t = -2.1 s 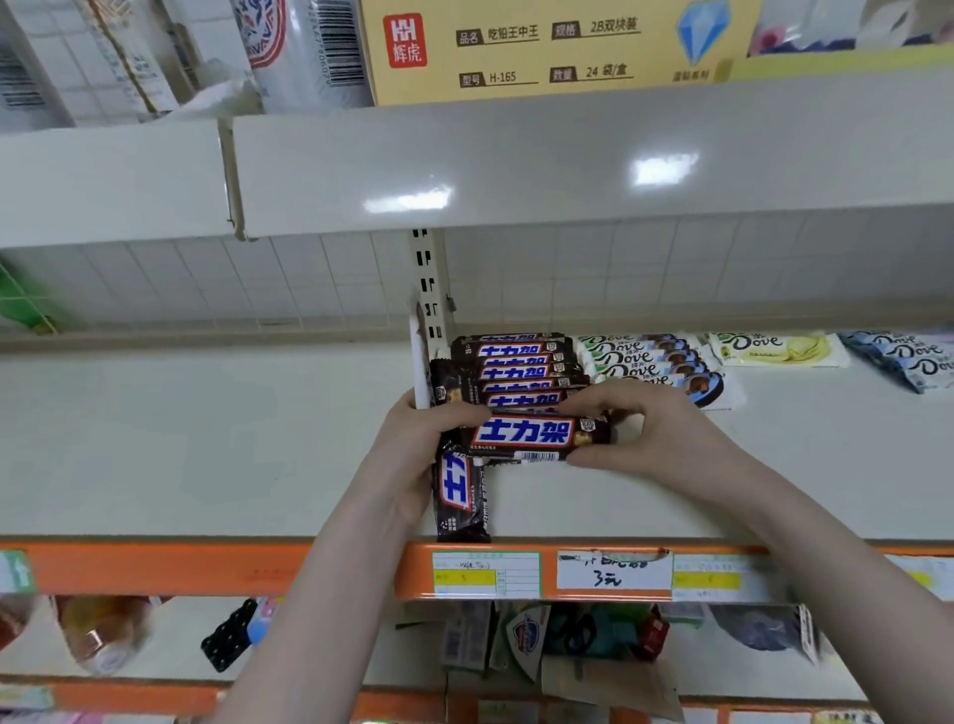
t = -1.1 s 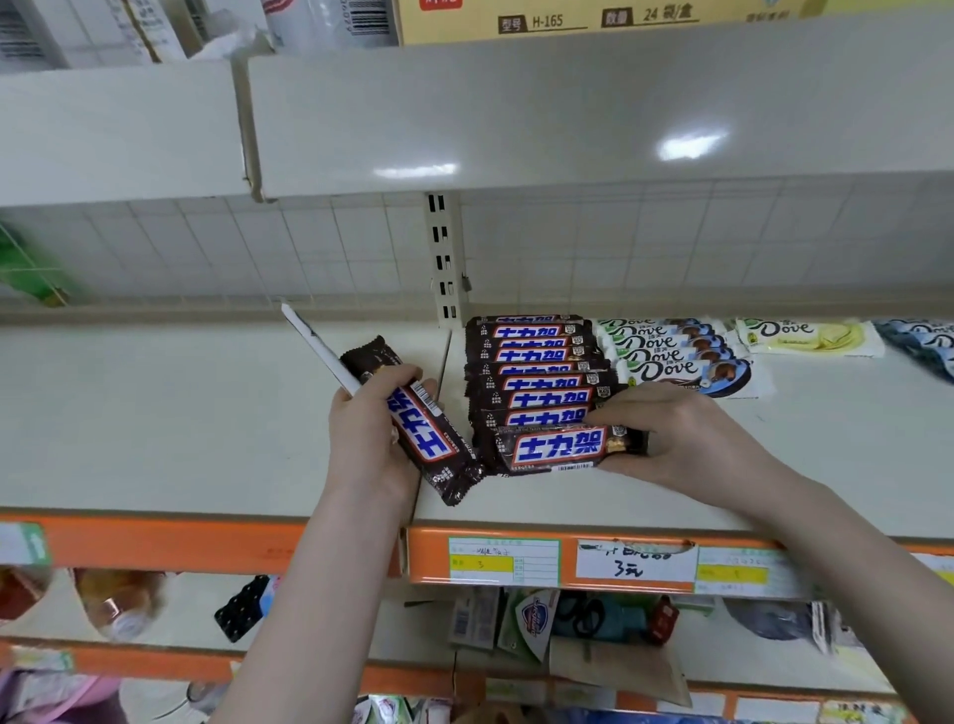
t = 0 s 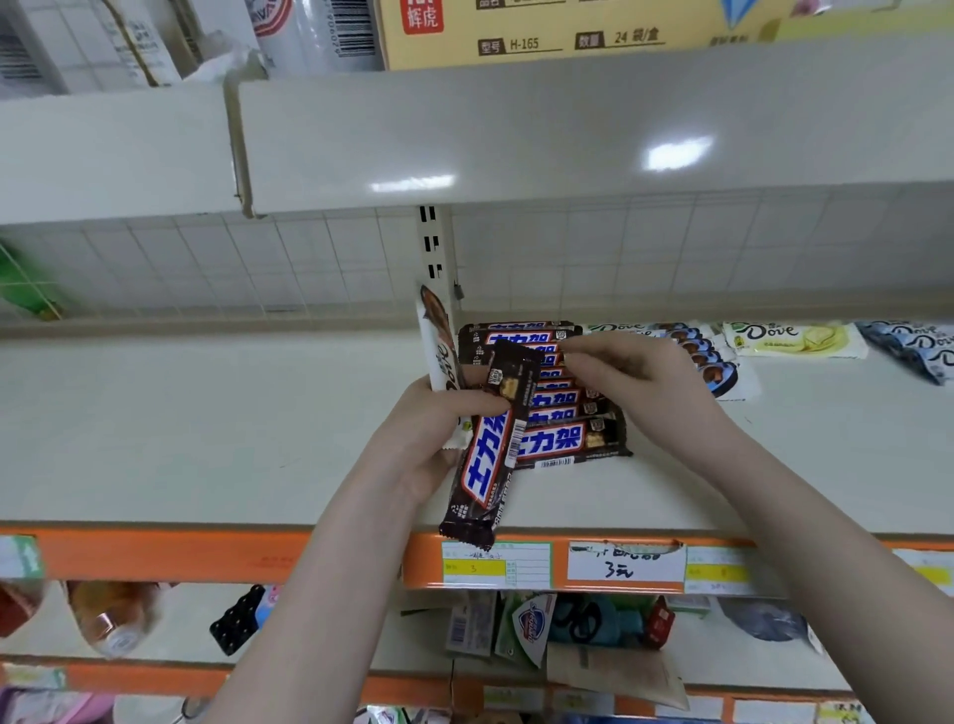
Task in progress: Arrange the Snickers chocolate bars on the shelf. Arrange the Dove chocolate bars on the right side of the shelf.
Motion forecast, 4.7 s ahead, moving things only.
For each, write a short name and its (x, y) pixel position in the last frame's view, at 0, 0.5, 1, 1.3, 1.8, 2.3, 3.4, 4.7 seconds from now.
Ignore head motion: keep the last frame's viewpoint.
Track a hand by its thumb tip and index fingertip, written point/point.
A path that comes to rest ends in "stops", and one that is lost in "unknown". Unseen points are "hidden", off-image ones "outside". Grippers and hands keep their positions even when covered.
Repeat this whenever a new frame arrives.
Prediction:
brown Snickers bar: (490, 443) (535, 431) (551, 451) (549, 463) (546, 464) (571, 455) hidden hidden
white and brown Dove bar: (441, 355) (450, 377) (429, 387) (442, 379) (442, 372) (619, 383) outside outside
left hand: (506, 402)/(501, 379) (523, 429)/(520, 407) (487, 465)/(468, 426) (488, 454)/(467, 425) (484, 429)/(469, 419) (650, 438)/(643, 418) outside outside
right hand: (569, 356)/(553, 343) (574, 364)/(572, 355) (618, 442)/(609, 393) (606, 476)/(597, 429) (605, 471)/(601, 431) (771, 421)/(757, 402) outside outside

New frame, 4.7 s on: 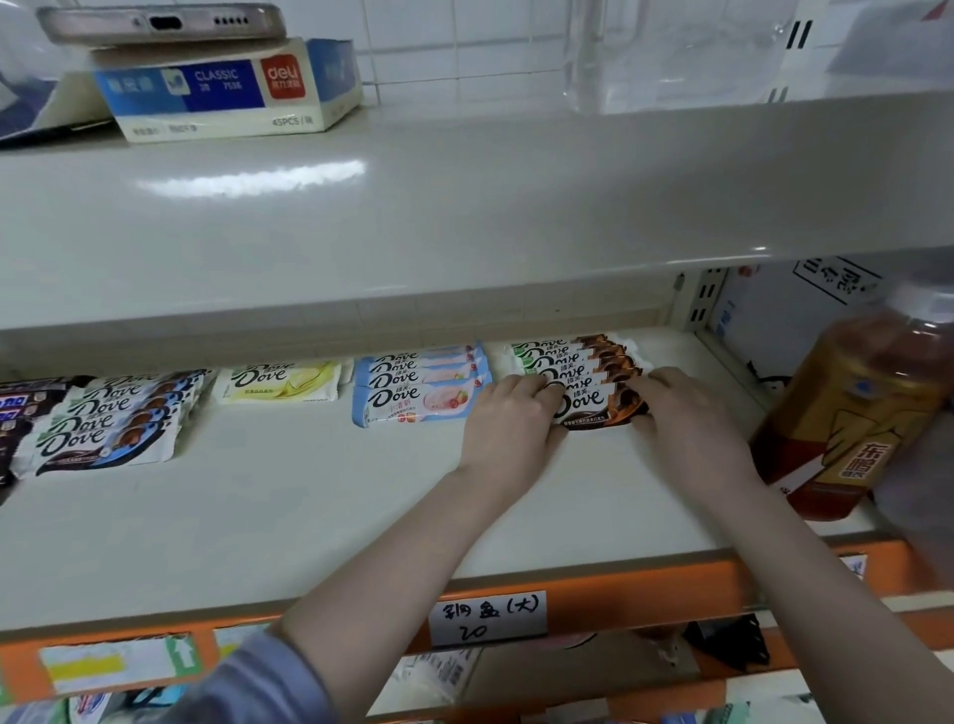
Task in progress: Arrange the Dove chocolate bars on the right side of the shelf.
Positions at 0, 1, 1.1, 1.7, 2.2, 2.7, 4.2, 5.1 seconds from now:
white and brown Dove bar: (584, 402) (583, 410) (582, 410) (581, 411) (582, 409) (582, 408) (631, 400) (631, 400)
left hand: (559, 418)/(557, 384) (555, 409)/(540, 356) (556, 411)/(541, 357) (548, 408)/(523, 349) (527, 425)/(516, 383) (526, 416)/(518, 390) (383, 434)/(373, 380) (269, 452)/(248, 396)
right hand: (639, 409)/(628, 385) (591, 360)/(590, 346) (591, 360)/(589, 340) (591, 363)/(591, 347) (597, 416)/(596, 366) (601, 419)/(606, 372) (522, 431)/(526, 390) (375, 436)/(381, 407)

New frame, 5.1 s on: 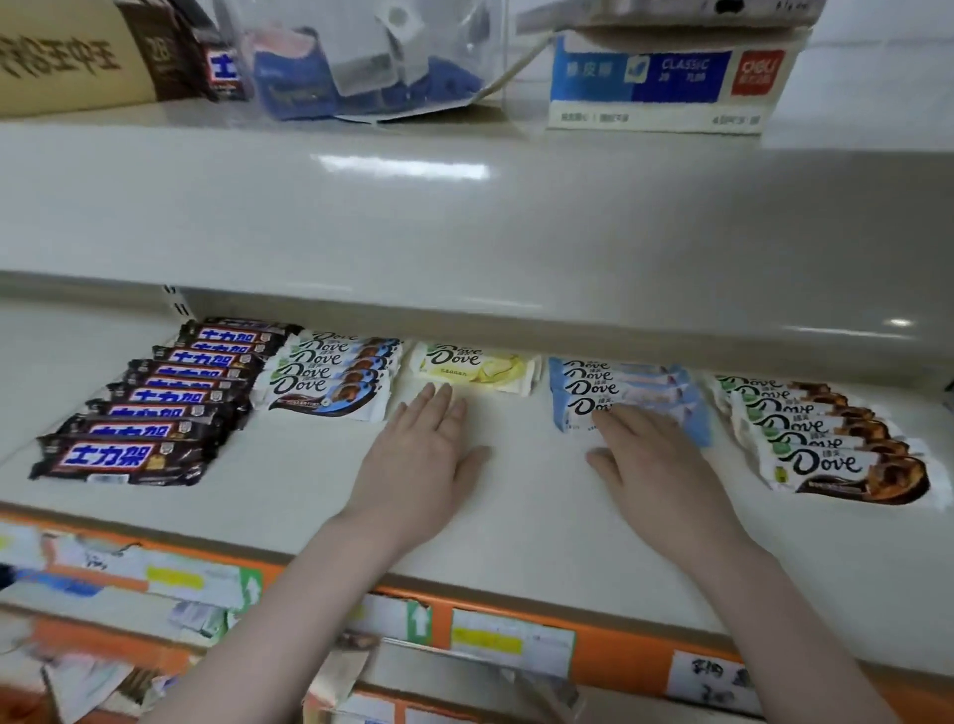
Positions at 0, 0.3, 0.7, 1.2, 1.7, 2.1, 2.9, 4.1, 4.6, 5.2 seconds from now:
left hand: (486, 438)/(465, 378) (320, 437)/(314, 372) (171, 441)/(192, 377) (117, 461)/(175, 369) (117, 425)/(170, 355) (134, 419)/(176, 356) (145, 419)/(178, 356) (149, 418)/(171, 355) (103, 422)/(146, 358) (163, 325)/(184, 344)
right hand: (590, 446)/(591, 416) (454, 452)/(469, 419) (239, 460)/(270, 425) (133, 473)/(217, 386) (130, 426)/(235, 362) (137, 413)/(235, 363) (186, 379)/(250, 344) (215, 342)/(264, 316) (220, 345)/(262, 319) (265, 322)/(282, 325)

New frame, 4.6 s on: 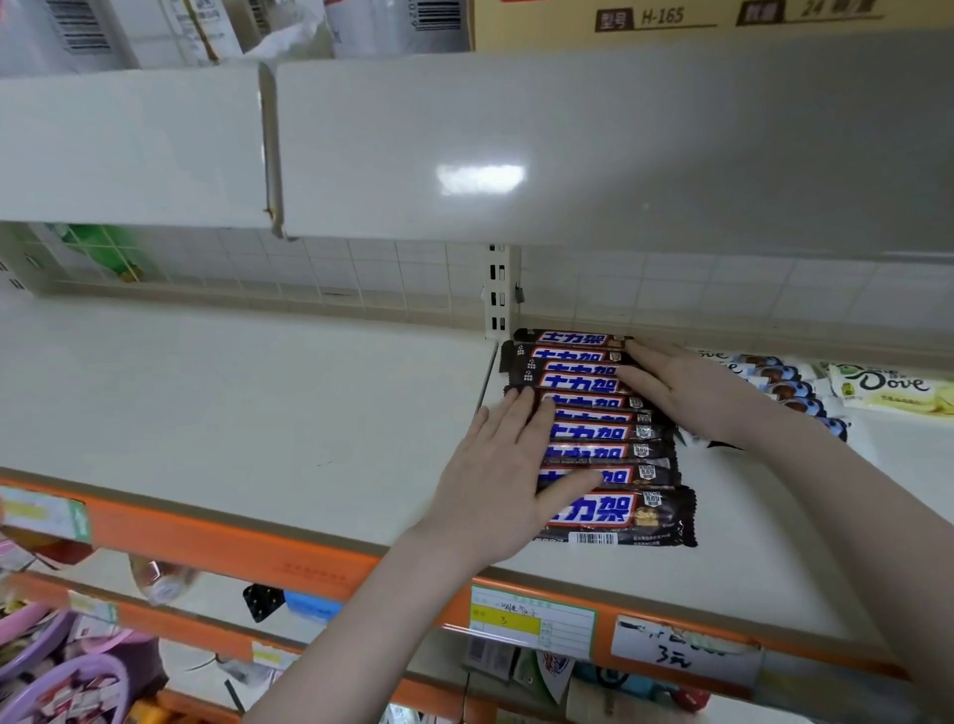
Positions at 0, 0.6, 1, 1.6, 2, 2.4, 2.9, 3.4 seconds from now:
left hand: (601, 472)/(554, 386) (522, 344)/(522, 364) (519, 346)/(529, 349) (521, 347)/(516, 329) (510, 348)/(518, 337) (535, 360)/(527, 341) (548, 402)/(537, 358) (574, 484)/(572, 407)
right hand: (616, 369)/(620, 335) (611, 338)/(605, 341) (613, 342)/(608, 330) (616, 347)/(602, 341) (620, 348)/(605, 342) (628, 342)/(618, 336) (632, 420)/(624, 364) (660, 531)/(647, 426)

